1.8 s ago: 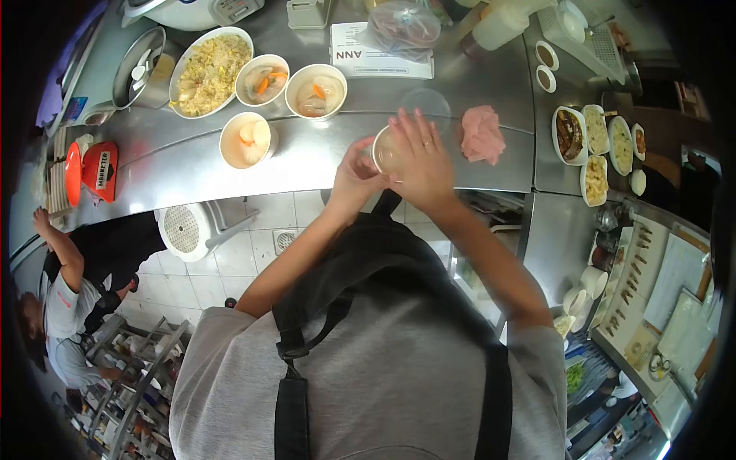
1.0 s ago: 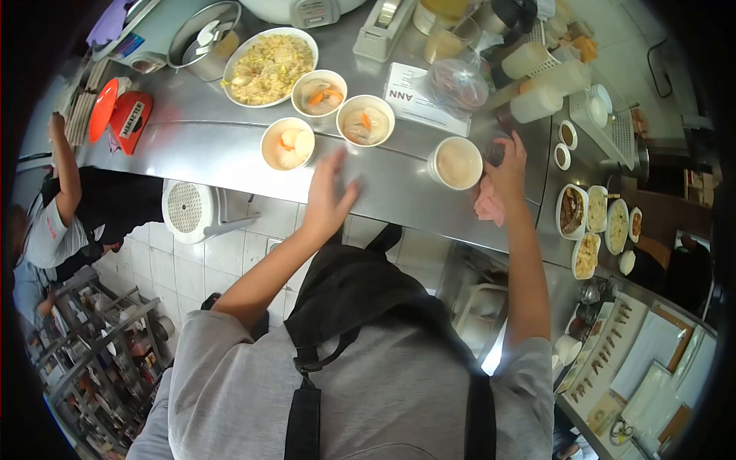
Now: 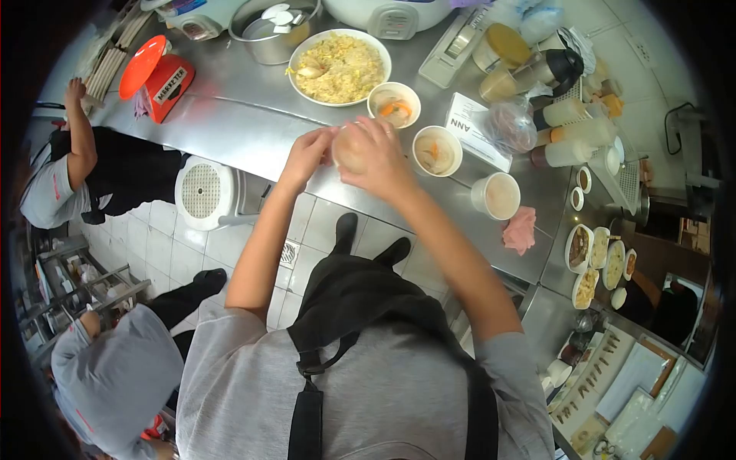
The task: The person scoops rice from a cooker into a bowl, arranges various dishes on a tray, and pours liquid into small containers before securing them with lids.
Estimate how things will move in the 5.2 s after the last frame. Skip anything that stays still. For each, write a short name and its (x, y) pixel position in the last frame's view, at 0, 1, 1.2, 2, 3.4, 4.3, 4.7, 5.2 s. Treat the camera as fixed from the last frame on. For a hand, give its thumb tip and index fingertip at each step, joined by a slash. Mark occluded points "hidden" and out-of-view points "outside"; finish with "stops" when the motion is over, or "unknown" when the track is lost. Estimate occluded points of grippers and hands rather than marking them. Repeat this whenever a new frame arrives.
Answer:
white paper soup cup: (351, 147) (361, 159) (361, 159) (367, 160) stops
white paper soup cup: (437, 151) (437, 151) (437, 151) (437, 151) (437, 151) (437, 151) (438, 185) (445, 175)
clear plastic lid: (352, 145) (360, 155) (361, 156) (370, 158) stops
clear plastic lid: hidden hidden hidden hidden (477, 338) (434, 149) (440, 153) (447, 158)
left hand: (331, 133)/(340, 131) (344, 165)/(336, 143) (345, 166)/(335, 144) (448, 225)/(447, 180) (491, 341)/(487, 335) (432, 132)/(431, 119) (473, 160)/(478, 149) (468, 171)/(474, 155)
right hand: (345, 173)/(348, 129) (350, 184)/(342, 149) (352, 185)/(346, 151) (478, 325)/(479, 324) (472, 343)/(475, 346) (428, 175)/(451, 127) (431, 194)/(455, 157) (436, 191)/(468, 167)

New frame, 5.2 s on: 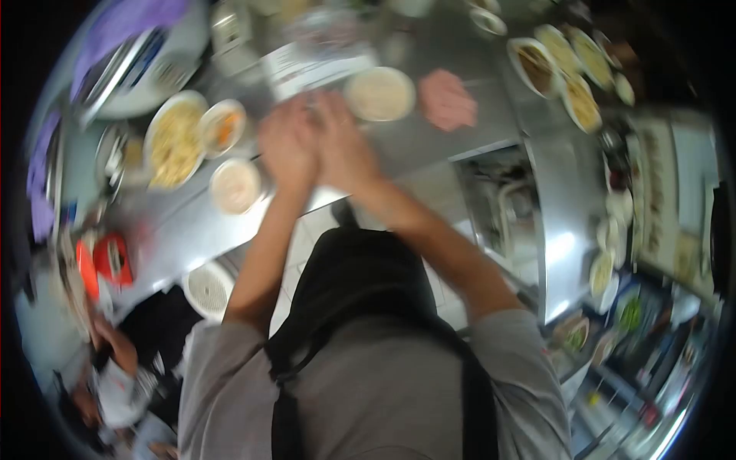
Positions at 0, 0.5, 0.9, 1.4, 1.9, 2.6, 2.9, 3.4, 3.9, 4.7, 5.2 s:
clear plastic lid: hidden hidden hidden (505, 215) (317, 191) (195, 166) (191, 180) (188, 161) (231, 153) (458, 274) (383, 205)
left hand: (307, 116)/(304, 95) (462, 203)/(466, 194) (500, 248)/(511, 241) (510, 239)/(502, 187) (331, 234)/(337, 144) (187, 169)/(205, 164) (181, 185)/(199, 172) (186, 192)/(196, 186) (211, 184)/(227, 179) (426, 292)/(433, 276) (361, 201)/(359, 168)
right hand: (305, 158)/(307, 111) (518, 226)/(521, 227) (516, 232)/(519, 231) (488, 242)/(509, 216) (340, 255)/(312, 155) (203, 205)/(201, 128) (207, 214)/(200, 151) (198, 192)/(195, 132) (247, 157)/(252, 108) (513, 208)/(517, 209) (388, 230)/(386, 169)

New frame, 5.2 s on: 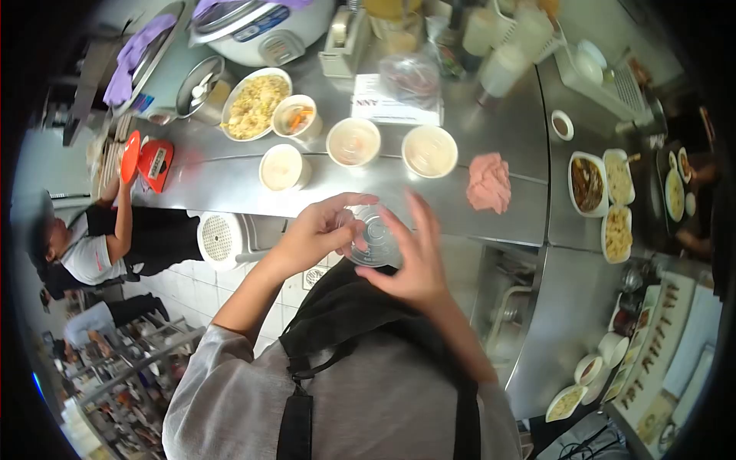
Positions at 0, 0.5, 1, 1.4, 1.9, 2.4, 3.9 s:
white paper soup cup: (297, 118) (297, 118) (297, 118) (297, 118) (302, 112) (319, 103) (311, 96)
clear plastic lid: (373, 236) (265, 118) (263, 126) (285, 109) (292, 108) (313, 99) (311, 95)
left hand: (358, 225)/(373, 200) (260, 120)/(265, 101) (262, 108)/(283, 103) (281, 84)/(292, 88) (278, 118)/(287, 118) (306, 113)/(308, 100) (330, 63)/(325, 67)
right hand: (371, 260)/(388, 209) (271, 126)/(268, 104) (302, 135)/(299, 115) (277, 132)/(282, 80) (293, 132)/(291, 87) (314, 126)/(311, 78) (302, 102)/(307, 103)

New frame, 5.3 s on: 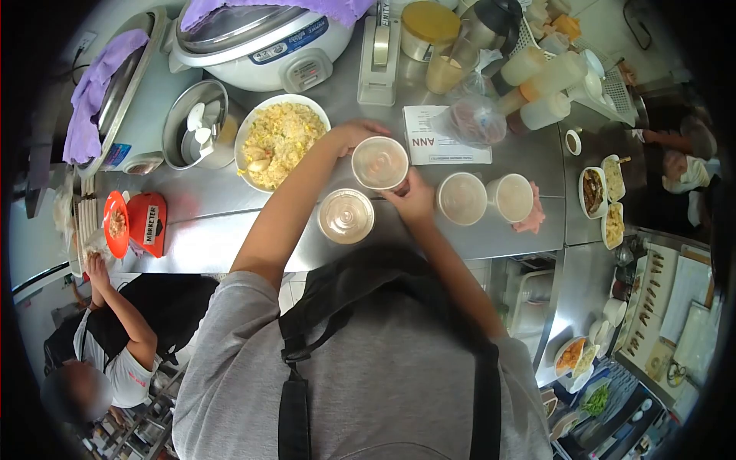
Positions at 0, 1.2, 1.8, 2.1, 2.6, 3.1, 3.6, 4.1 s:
strip of clear tape: hidden (376, 134) (463, 184) (468, 195) (459, 202) (463, 203) (464, 206) (466, 209)
strip of clear tape: hidden hidden hidden hidden hidden hidden (379, 79) (377, 142)
left hand: (387, 139)/(390, 137) (379, 93)/(369, 98) (432, 139)/(432, 142) (450, 171)/(441, 164) (438, 194)/(426, 184) (439, 229)/(445, 195) (364, 92)/(368, 94) (378, 85)/(369, 93)
right hand: (380, 189)/(398, 181) (372, 172)/(370, 171) (487, 215)/(481, 213) (494, 217)/(492, 219) (483, 207)/(478, 208) (481, 226)/(483, 211) (381, 73)/(390, 75) (373, 199)/(376, 193)

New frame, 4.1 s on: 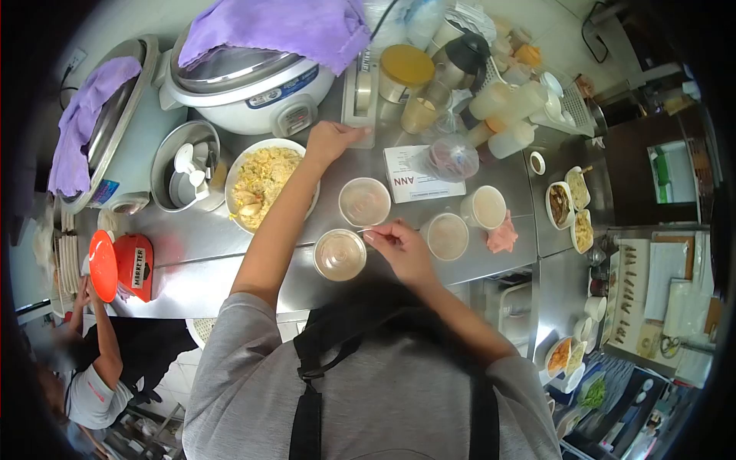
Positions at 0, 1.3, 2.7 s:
white paper soup cup: (484, 207) (484, 207) (510, 205)
strip of clear tape: (366, 184) (502, 187) (510, 204)
left hand: (363, 130)/(354, 137) (488, 186)/(480, 178) (487, 205)/(467, 194)
right hand: (368, 237)/(369, 232) (521, 182)/(518, 194) (503, 221)/(517, 185)

